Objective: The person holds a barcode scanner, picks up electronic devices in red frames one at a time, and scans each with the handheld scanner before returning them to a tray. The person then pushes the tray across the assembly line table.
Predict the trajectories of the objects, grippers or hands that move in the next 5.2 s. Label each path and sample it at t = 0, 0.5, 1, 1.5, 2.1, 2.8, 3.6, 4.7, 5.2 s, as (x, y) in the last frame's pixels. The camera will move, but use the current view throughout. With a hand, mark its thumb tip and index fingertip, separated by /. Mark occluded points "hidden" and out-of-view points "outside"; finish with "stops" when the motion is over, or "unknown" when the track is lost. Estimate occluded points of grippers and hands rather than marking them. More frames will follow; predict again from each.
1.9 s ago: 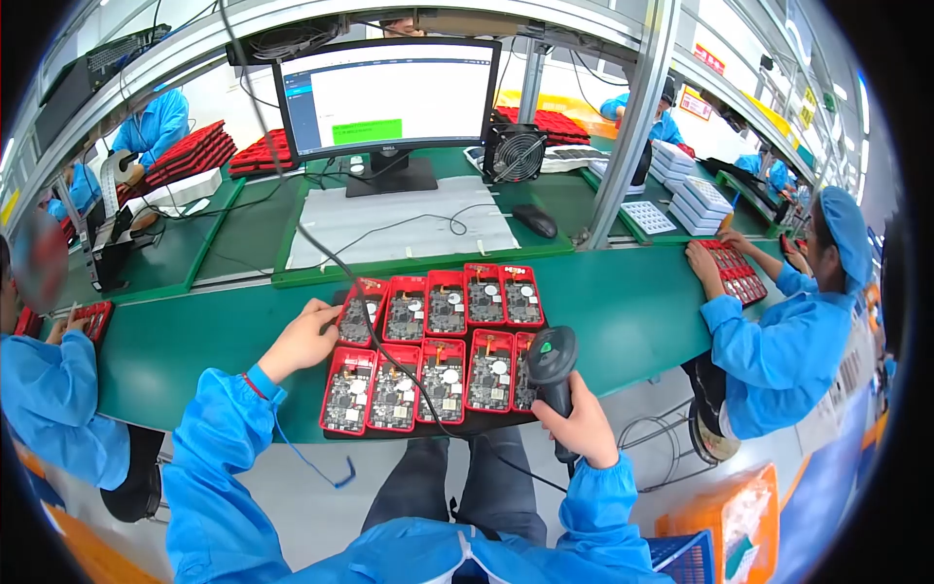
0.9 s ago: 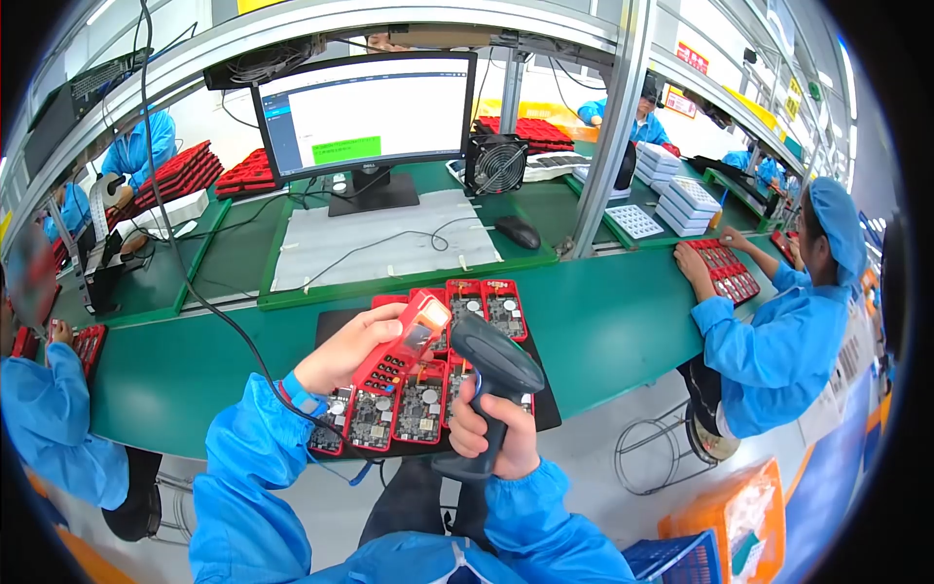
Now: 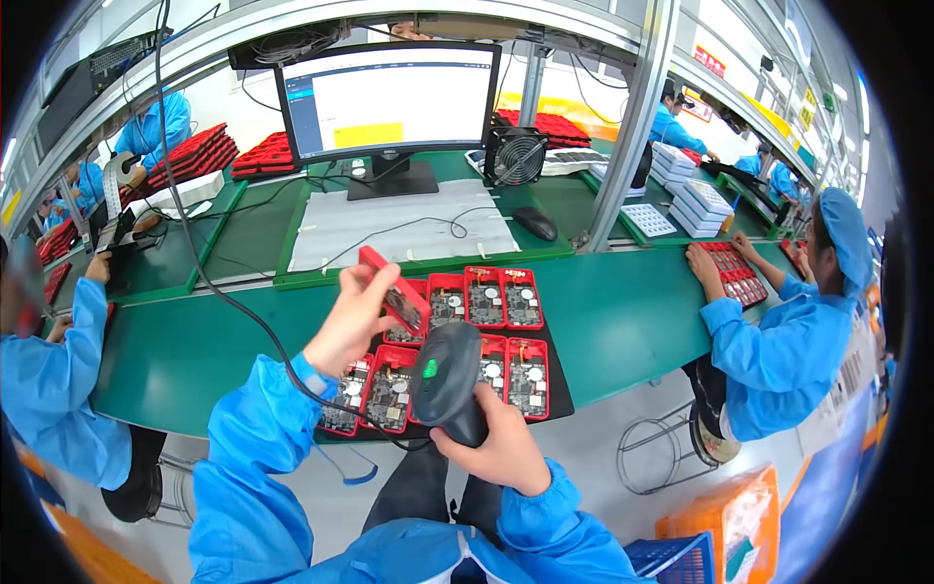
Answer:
dark gray barcode scanner: (448, 383) (432, 379) (507, 387) (539, 383) (534, 349) (451, 375) (559, 381) (568, 391) (575, 369)
red-framed electronic device: (394, 291) (407, 292) (360, 304) stops
red-framed electronic device: (406, 317) (406, 317) (406, 317) (477, 293) (496, 319) (460, 292) (411, 293) stops
red-framed electronic device: (447, 301) (447, 301) (447, 301) (447, 301) (447, 301) (447, 301) (447, 301) (481, 276) (504, 308)
left hand: (393, 265)/(379, 269) (404, 272)/(392, 281) (420, 337)/(404, 283) (450, 311)/(452, 249) (464, 323)/(477, 294) (454, 283)/(415, 279) (463, 334)/(437, 274) (473, 297)/(467, 236) (500, 326)/(503, 279)
right hand: (438, 433)/(460, 389) (430, 427)/(452, 385) (482, 436)/(496, 400) (503, 429)/(504, 396) (533, 365)/(508, 365) (447, 425)/(469, 385) (526, 423)/(538, 397) (540, 436)/(542, 410) (572, 386)/(551, 376)

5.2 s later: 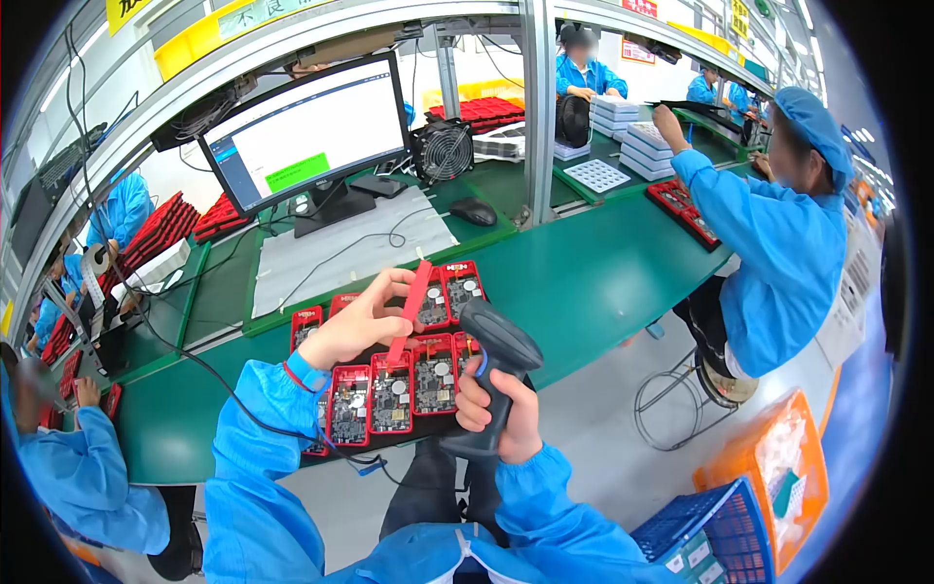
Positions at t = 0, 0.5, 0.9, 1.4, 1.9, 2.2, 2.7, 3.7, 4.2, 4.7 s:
dark gray barcode scanner: (499, 355) (459, 369) (415, 371) (420, 372) (521, 360) (529, 362) (543, 326) (461, 360) (469, 360) (557, 348)
red-framed electronic device: (410, 311) (382, 295) (393, 294) (398, 293) (384, 305) hidden hidden (378, 306) stops
red-framed electronic device: (433, 299) (433, 299) (433, 299) (433, 299) (433, 299) (428, 292) (453, 297) (438, 275) (441, 279) (418, 299)
left hand: (414, 328)/(417, 281) (393, 283)/(376, 276) (406, 288)/(370, 286) (411, 286)/(373, 285) (427, 315)/(398, 271) (444, 323)/(417, 274) (454, 292)/(462, 269) (440, 272)/(400, 266) (449, 275)/(422, 256) (492, 291)/(460, 269)
right hand: (499, 373)/(474, 367) (438, 427)/(437, 382) (411, 420)/(432, 377) (416, 420)/(435, 383) (488, 406)/(499, 376) (505, 407)/(501, 389) (544, 345)/(517, 333) (452, 406)/(475, 365) (457, 405)/(476, 367) (531, 380)/(529, 361)

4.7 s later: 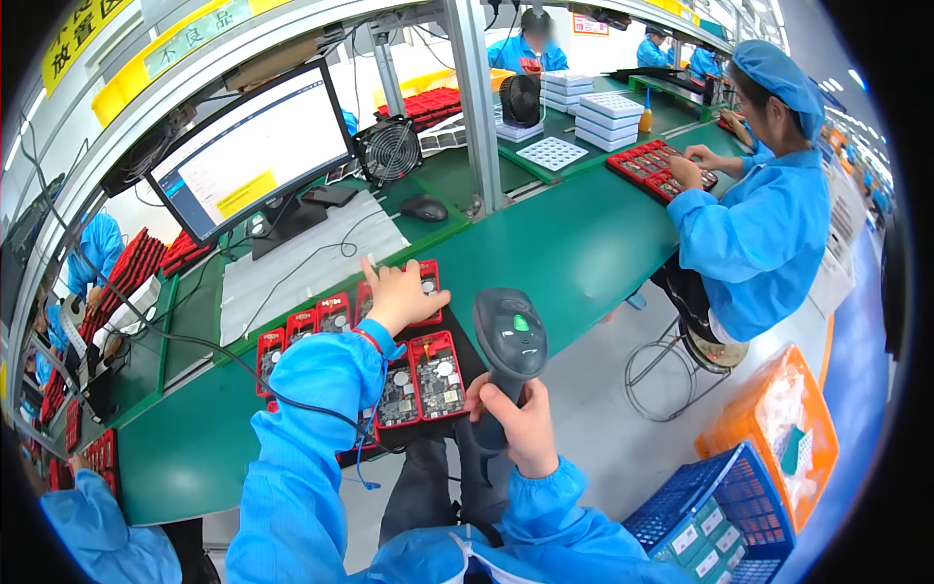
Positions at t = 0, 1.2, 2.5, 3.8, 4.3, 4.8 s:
dark gray barcode scanner: (508, 349) (480, 355) (458, 413) (371, 410) (327, 445) (354, 458)
red-framed electronic device: hidden hidden (253, 437) (250, 433) (245, 394) (253, 439)
left hand: (445, 291)/(411, 271) (411, 264)/(395, 267) (309, 457)/(269, 383) (280, 419)/(299, 362) (278, 370)/(264, 366) (288, 438)/(269, 407)
right hand: (483, 386)/(480, 365) (458, 412)/(463, 369) (432, 467)/(434, 423) (376, 447)/(356, 442) (342, 491)/(346, 440) (362, 508)/(362, 466)

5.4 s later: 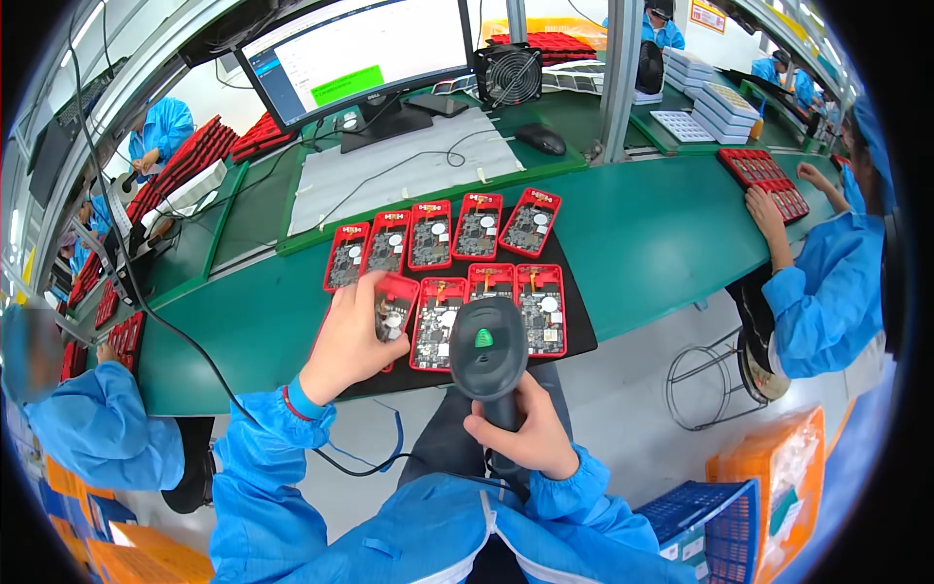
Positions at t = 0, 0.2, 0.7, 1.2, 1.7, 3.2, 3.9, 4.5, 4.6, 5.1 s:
dark gray barcode scanner: (489, 362) (521, 349) (528, 336) (518, 333) (429, 370) (556, 328) (467, 382) (468, 386) (463, 379) (543, 378)
red-framed electronic device: (391, 311) (433, 267) (437, 327) (420, 322) (408, 273) (385, 323) stops
red-framed electronic device: (436, 324) (436, 324) (436, 324) (436, 324) hidden (484, 318) (442, 277) (438, 283) (446, 284) (439, 314)
left hand: (405, 338)/(385, 270) (436, 301)/(426, 226) (432, 332)/(450, 276) (403, 315)/(439, 274) (398, 261)/(382, 258) (470, 328)/(487, 270) (441, 269)/(412, 255) (443, 278)/(402, 263) (449, 277)/(407, 265) (450, 320)/(426, 280)
right hand: (469, 423)/(476, 379) (497, 409)/(485, 366) (534, 372)/(505, 365) (520, 370)/(493, 360) (431, 430)/(453, 379) (559, 358)/(530, 350) (471, 440)/(485, 390) (465, 446)/(484, 400) (459, 434)/(482, 389) (515, 438)/(529, 387)

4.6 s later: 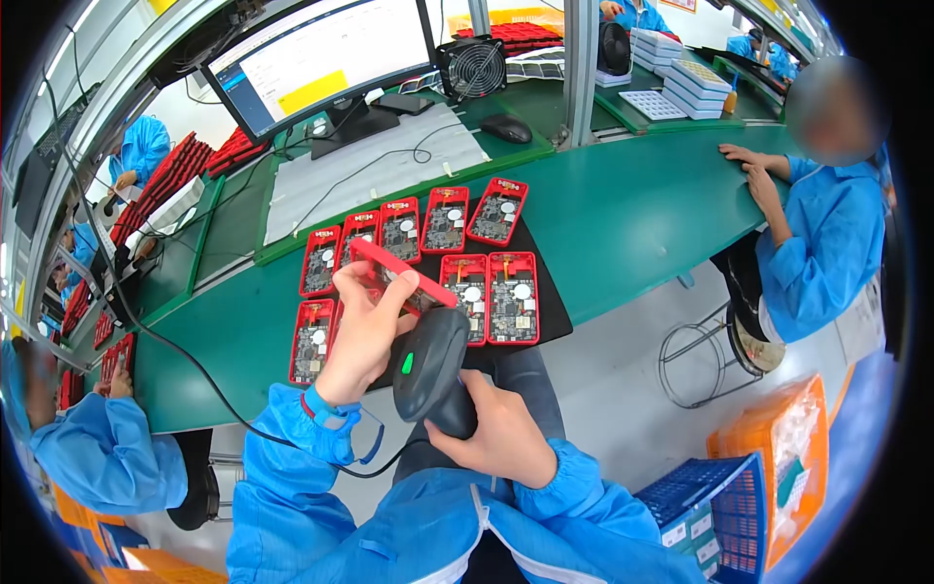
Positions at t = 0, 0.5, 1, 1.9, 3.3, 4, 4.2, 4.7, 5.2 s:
dark gray barcode scanner: (433, 371) (511, 364) (572, 329) (499, 360) (608, 314) (515, 359) (517, 351) (575, 337) (524, 277)
red-framed electronic device: (404, 277) (404, 309) (396, 304) stops
red-framed electronic device: (464, 293) (464, 293) (482, 287) (457, 253) hidden (452, 306) stops
red-framed electronic device: (512, 298) (512, 298) (512, 298) (512, 298) (521, 294) (500, 248) (503, 253) (529, 293) (490, 301)
left hand: (411, 271)/(372, 263) (421, 315)/(395, 277) (481, 318)/(468, 261) (448, 242)/(423, 237) (536, 280)/(552, 256) (501, 229)/(465, 225) (509, 231)/(463, 232) (543, 299)/(517, 270) (307, 320)/(294, 297)
right hand: (434, 426)/(454, 380) (487, 427)/(499, 375) (563, 385)/(543, 340) (493, 422)/(506, 367) (605, 342)/(578, 332) (507, 421)/(535, 367) (505, 408)/(539, 362) (548, 398)/(570, 355) (509, 317)/(539, 282)

